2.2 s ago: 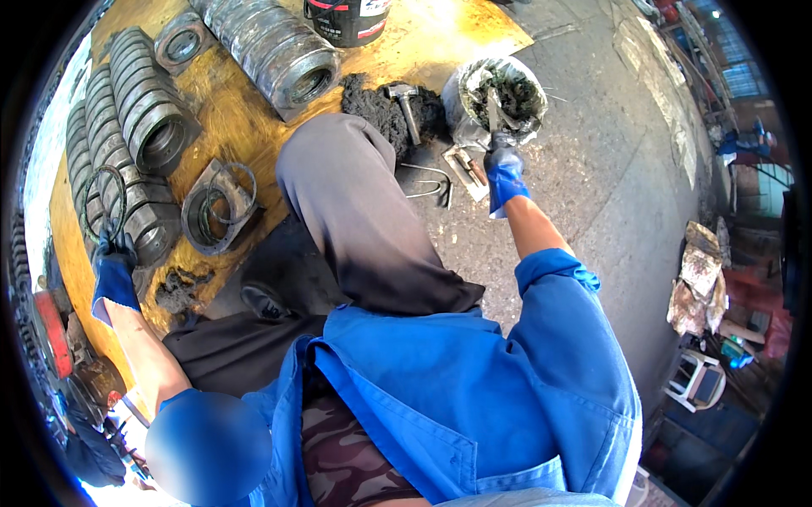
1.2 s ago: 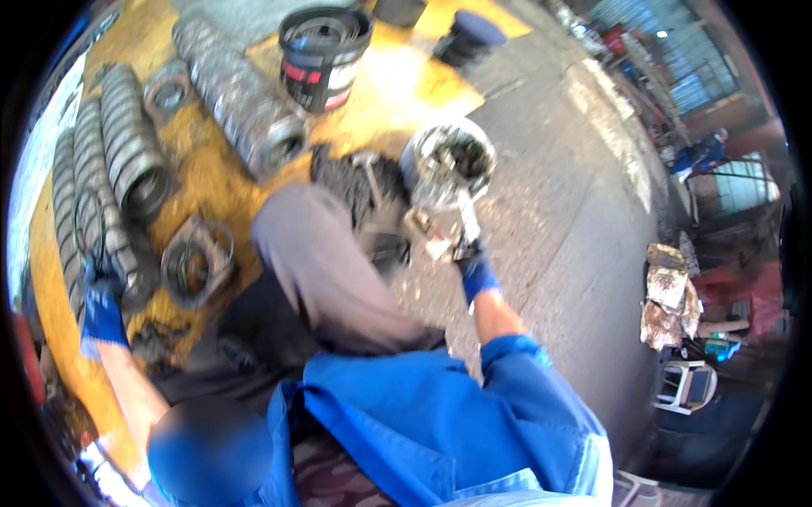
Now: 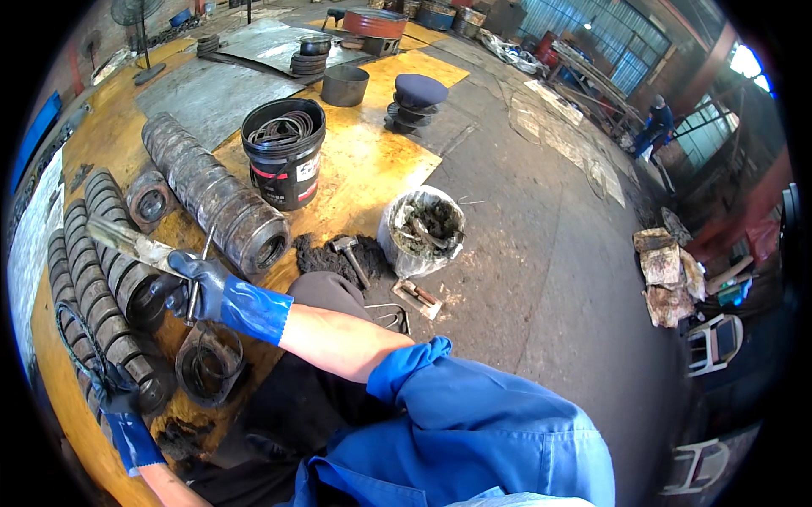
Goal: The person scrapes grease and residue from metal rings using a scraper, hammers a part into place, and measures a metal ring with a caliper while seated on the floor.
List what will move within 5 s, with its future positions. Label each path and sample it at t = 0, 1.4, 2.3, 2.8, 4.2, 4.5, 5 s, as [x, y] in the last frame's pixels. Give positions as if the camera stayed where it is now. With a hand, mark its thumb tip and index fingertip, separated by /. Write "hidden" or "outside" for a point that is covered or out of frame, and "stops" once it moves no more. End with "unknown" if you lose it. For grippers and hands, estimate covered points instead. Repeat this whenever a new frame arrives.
greasy metal ring: [80, 340] [162, 372] [169, 377] [170, 378] [131, 353] [121, 347] [103, 332]
flat metal scraper with T-handle: [146, 250] [168, 358] [172, 360] [174, 352] [180, 308] [175, 314] [168, 320]
left hand: [115, 368]/[110, 357] [149, 381]/[145, 387] [157, 386]/[150, 385] [155, 384]/[151, 388] [126, 368]/[125, 369] [117, 366]/[117, 365] [102, 359]/[105, 355]
right hand: [175, 249]/[161, 260] [210, 336]/[181, 346] [209, 342]/[185, 350] [209, 330]/[182, 343] [207, 308]/[196, 309] [198, 315]/[195, 318] [187, 322]/[183, 330]

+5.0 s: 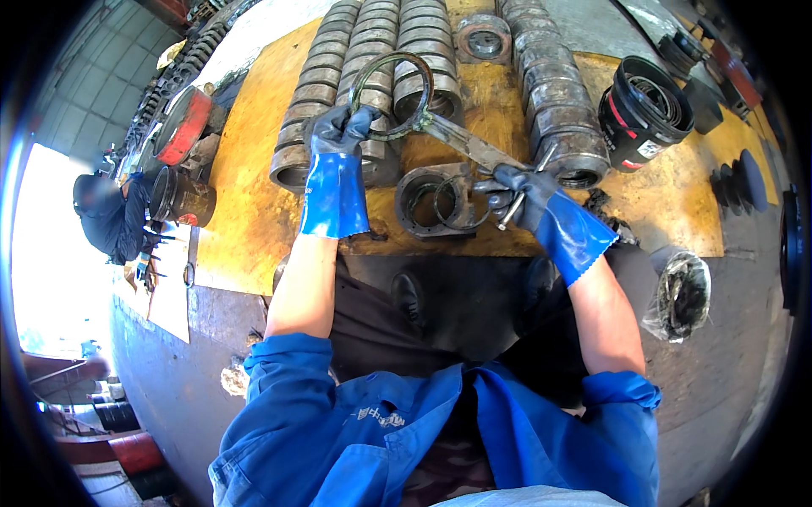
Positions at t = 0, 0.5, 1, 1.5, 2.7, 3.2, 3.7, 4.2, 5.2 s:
greasy metal ring: [391, 96] [394, 78] [378, 66] [345, 73] [329, 96] [330, 97] [350, 101] [337, 90] [298, 106]
flat metal scraper with T-handle: [480, 150] [469, 145] [446, 135] [465, 110] [660, 316] [654, 347] [646, 366] [725, 186] [416, 123]
left hand: [367, 113]/[370, 113] [374, 106]/[378, 101] [367, 102]/[373, 94] [342, 107]/[347, 98] [313, 120]/[322, 114] [318, 124]/[328, 117] [336, 130]/[339, 124] [332, 120]/[340, 112] [374, 113]/[389, 95]
right hand: [498, 169]/[483, 170] [492, 166]/[473, 168] [487, 164]/[469, 167] [514, 153]/[489, 150] [650, 336]/[652, 331] [647, 365]/[649, 358] [639, 384]/[640, 376] [728, 245]/[714, 219] [470, 148]/[448, 139]

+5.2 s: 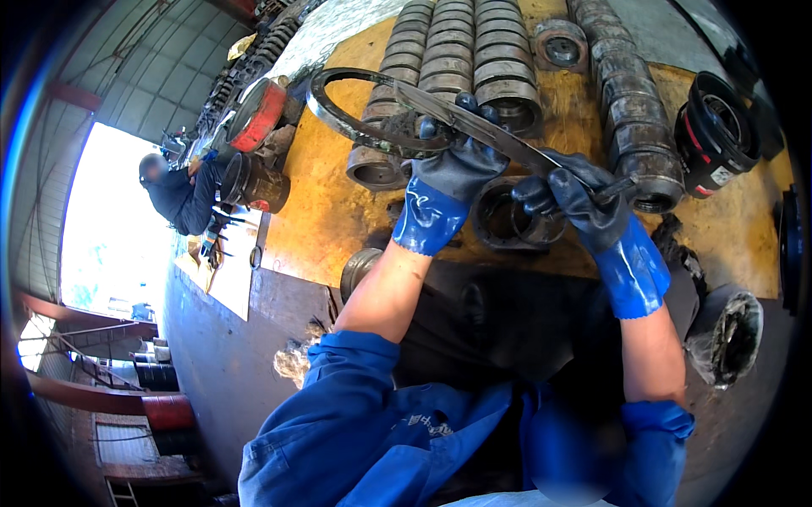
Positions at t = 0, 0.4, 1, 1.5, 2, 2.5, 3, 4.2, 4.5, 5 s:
greasy metal ring: [378, 110] [367, 121] [385, 106] [327, 142] [339, 133] [343, 105] [378, 100] [483, 117] [513, 115] [547, 100]
flat metal scraper with T-handle: [501, 139] [488, 151] [503, 144] [499, 161] [496, 176] [508, 166] [520, 151] [547, 147] [549, 130] [556, 120]
left hand: [456, 123]/[472, 105] [410, 112]/[432, 99] [432, 121]/[426, 98] [367, 118]/[383, 99] [370, 124]/[378, 110] [376, 107]/[384, 105] [385, 112]/[406, 96] [452, 132]/[457, 124] [488, 152]/[488, 142] [464, 84]/[447, 63]
right hand: [555, 172]/[532, 158] [538, 181]/[517, 184] [573, 172]/[533, 180] [570, 190]/[546, 203] [554, 197]/[536, 207] [575, 185]/[550, 201] [590, 176]/[555, 182] [586, 169]/[565, 169] [576, 161]/[559, 150] [569, 148]/[556, 134]

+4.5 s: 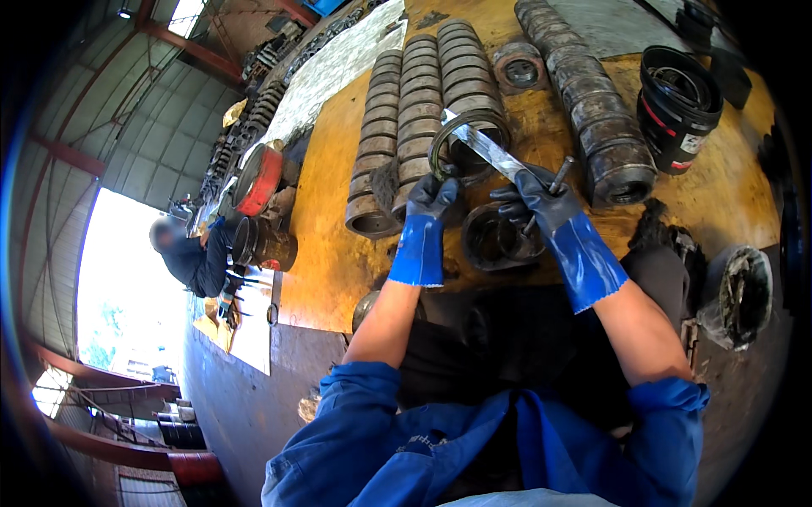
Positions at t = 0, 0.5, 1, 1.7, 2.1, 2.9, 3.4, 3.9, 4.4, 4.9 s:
greasy metal ring: [469, 147] [486, 128] [452, 167] [419, 139] [413, 154] [408, 146] [387, 132] [383, 129] [378, 132] [392, 148]
flat metal scraper with T-handle: [492, 153] [498, 143] [474, 176] [491, 162] [486, 156] [484, 146] [485, 152] [475, 166] [464, 173] [479, 161]
left hand: [454, 185]/[453, 176] [414, 133]/[401, 117] [460, 144]/[436, 133] [411, 127]/[392, 132] [403, 139]/[385, 147] [390, 135]/[394, 144] [367, 138]/[377, 141] [368, 155]/[377, 150] [364, 160]/[377, 156] [377, 175]/[384, 169]
right hand: [519, 174]/[508, 168] [513, 164]/[502, 155] [488, 194]/[480, 182] [528, 193]/[509, 161] [531, 189]/[508, 157] [518, 166]/[507, 158] [512, 166]/[504, 168] [506, 179]/[497, 188] [496, 183]/[487, 192] [512, 169]/[505, 173]

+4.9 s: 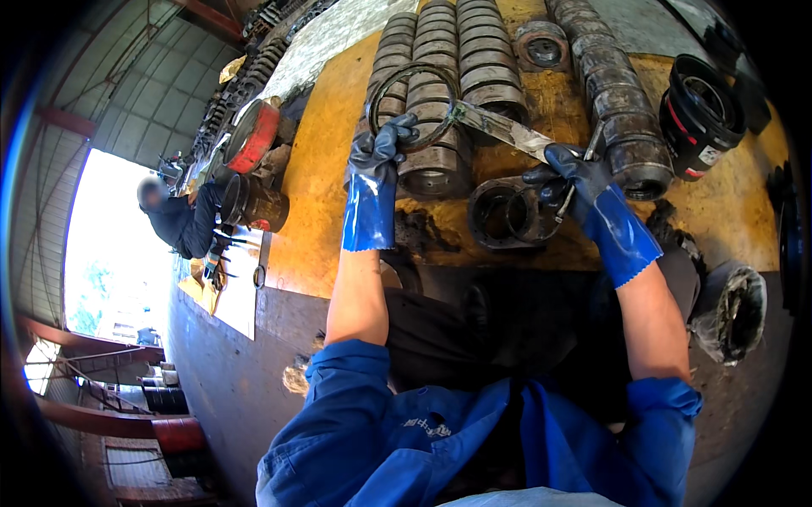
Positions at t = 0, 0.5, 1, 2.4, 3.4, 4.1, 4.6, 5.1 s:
greasy metal ring: [414, 106] [417, 111] [411, 106] [408, 93] [460, 123] [439, 114] [421, 122] [398, 137]
flat metal scraper with T-handle: [514, 133] [525, 130] [516, 137] [513, 122] [519, 135] [597, 89] [769, 267] [722, 318]
left hand: [394, 134]/[402, 128] [387, 130]/[400, 129] [387, 127]/[402, 126] [423, 140]/[417, 116] [439, 162]/[448, 146] [431, 134]/[434, 124] [414, 143]/[421, 137] [385, 148]/[392, 142]
right hand: [550, 147]/[539, 150] [560, 147]/[547, 148] [552, 154]/[539, 154] [553, 149]/[539, 147] [564, 156]/[546, 159] [648, 134]/[625, 125] [773, 299]/[768, 287] [713, 336]/[718, 333]

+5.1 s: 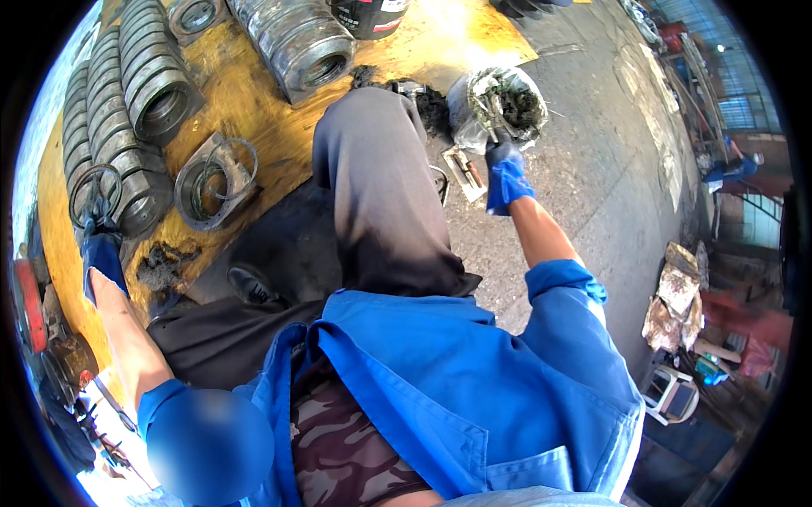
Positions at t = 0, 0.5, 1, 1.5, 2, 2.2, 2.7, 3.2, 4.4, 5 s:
greasy metal ring: [95, 196] [104, 189] [105, 187] [99, 162] [98, 155] [87, 158] [97, 156] [101, 155] [110, 168] [116, 162]
flat metal scraper with T-handle: [491, 122] [506, 159] [511, 178] [536, 74] [157, 43] [143, 89] [137, 98] [156, 71] [520, 131] [492, 141]
left hand: [92, 216]/[94, 206] [99, 207]/[104, 198] [110, 209]/[115, 204] [111, 217]/[112, 212] [106, 196]/[103, 177] [100, 189]/[94, 171] [90, 188]/[98, 177] [95, 183]/[105, 173] [97, 198]/[104, 178] [103, 188]/[108, 175]
right hand: [491, 141]/[496, 136] [508, 178]/[507, 172] [523, 197]/[515, 190] [555, 110]/[534, 98] [205, 31]/[203, 37] [175, 89]/[173, 85] [174, 95]/[169, 88] [198, 59]/[192, 69] [529, 146]/[520, 148] [498, 159]/[489, 157]

